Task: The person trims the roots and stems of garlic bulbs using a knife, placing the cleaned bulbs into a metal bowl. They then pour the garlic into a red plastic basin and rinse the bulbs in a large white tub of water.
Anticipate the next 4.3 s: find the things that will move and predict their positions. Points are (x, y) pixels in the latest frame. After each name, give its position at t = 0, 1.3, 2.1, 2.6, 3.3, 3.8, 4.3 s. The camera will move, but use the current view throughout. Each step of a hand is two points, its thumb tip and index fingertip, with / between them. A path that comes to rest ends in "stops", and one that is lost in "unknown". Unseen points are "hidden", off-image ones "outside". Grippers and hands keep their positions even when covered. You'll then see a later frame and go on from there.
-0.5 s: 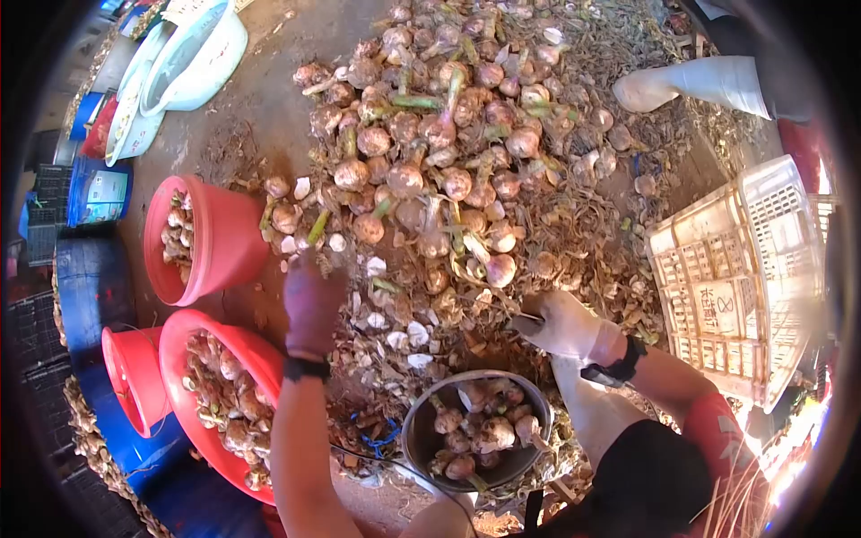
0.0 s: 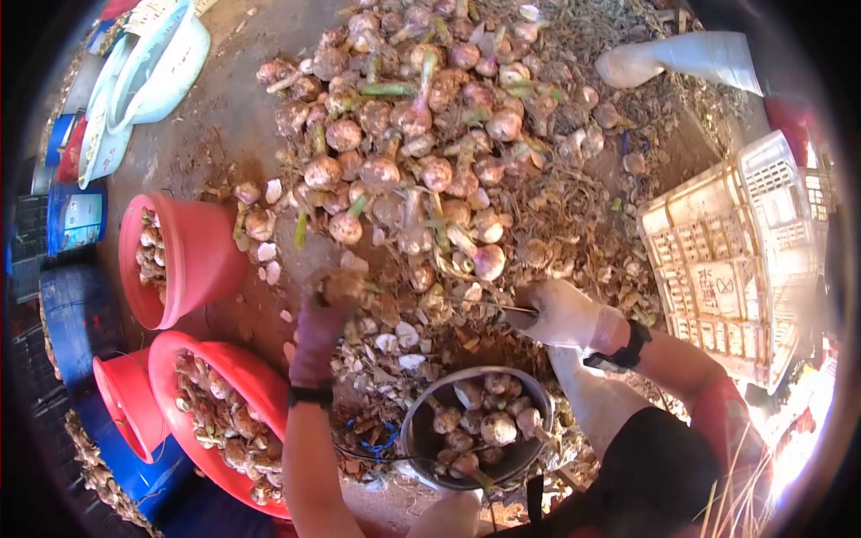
knife: (509, 309) (536, 294) (519, 322) (510, 288) (475, 353) (495, 330) (467, 372)
garlic bulb: (344, 286) (524, 446) (490, 443) (522, 454) stops
garlic bulb: (421, 277) (421, 277) (421, 277) (413, 273) (449, 351) (462, 347) (444, 355)
left hand: (349, 302)/(328, 271) (543, 483)/(552, 419) (519, 470)/(513, 431) (440, 318)/(427, 282) (456, 371)/(442, 345) (469, 375)/(448, 326) (471, 386)/(457, 351)
right hand: (513, 322)/(523, 313) (535, 299)/(540, 297) (529, 330)/(532, 324) (537, 314)/(544, 310) (517, 366)/(518, 350) (512, 347)/(513, 340) (508, 373)/(516, 357)

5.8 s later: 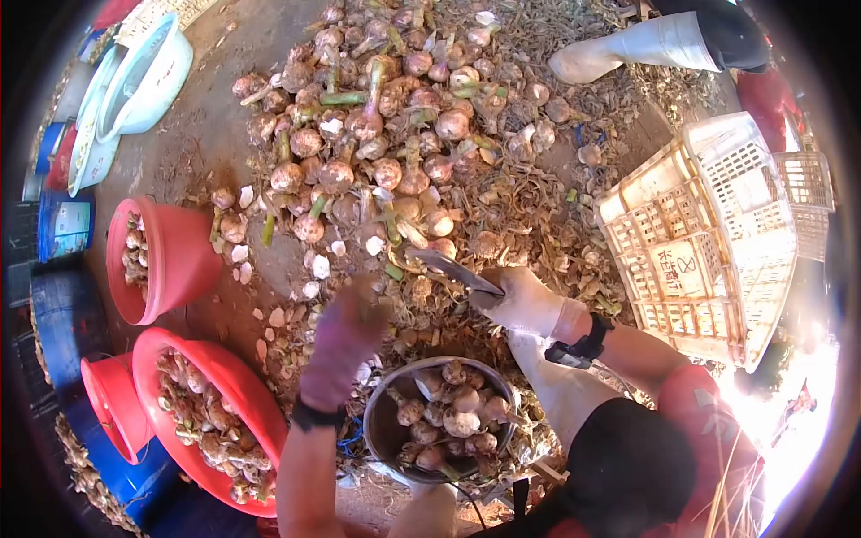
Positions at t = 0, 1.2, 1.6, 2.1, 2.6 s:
knife: (453, 270) (442, 287) (450, 282) (458, 324) (430, 353)
garlic bulb with dry stem: (361, 296) (405, 320) (398, 329) (421, 323) (415, 327)
left hand: (386, 308)/(372, 282) (420, 329)/(411, 318) (408, 363)/(408, 323) (432, 349)/(403, 303) (428, 368)/(403, 332)
right hand: (477, 303)/(480, 297) (472, 303)/(477, 298) (479, 310)/(480, 304) (468, 328)/(468, 320) (478, 333)/(477, 320)

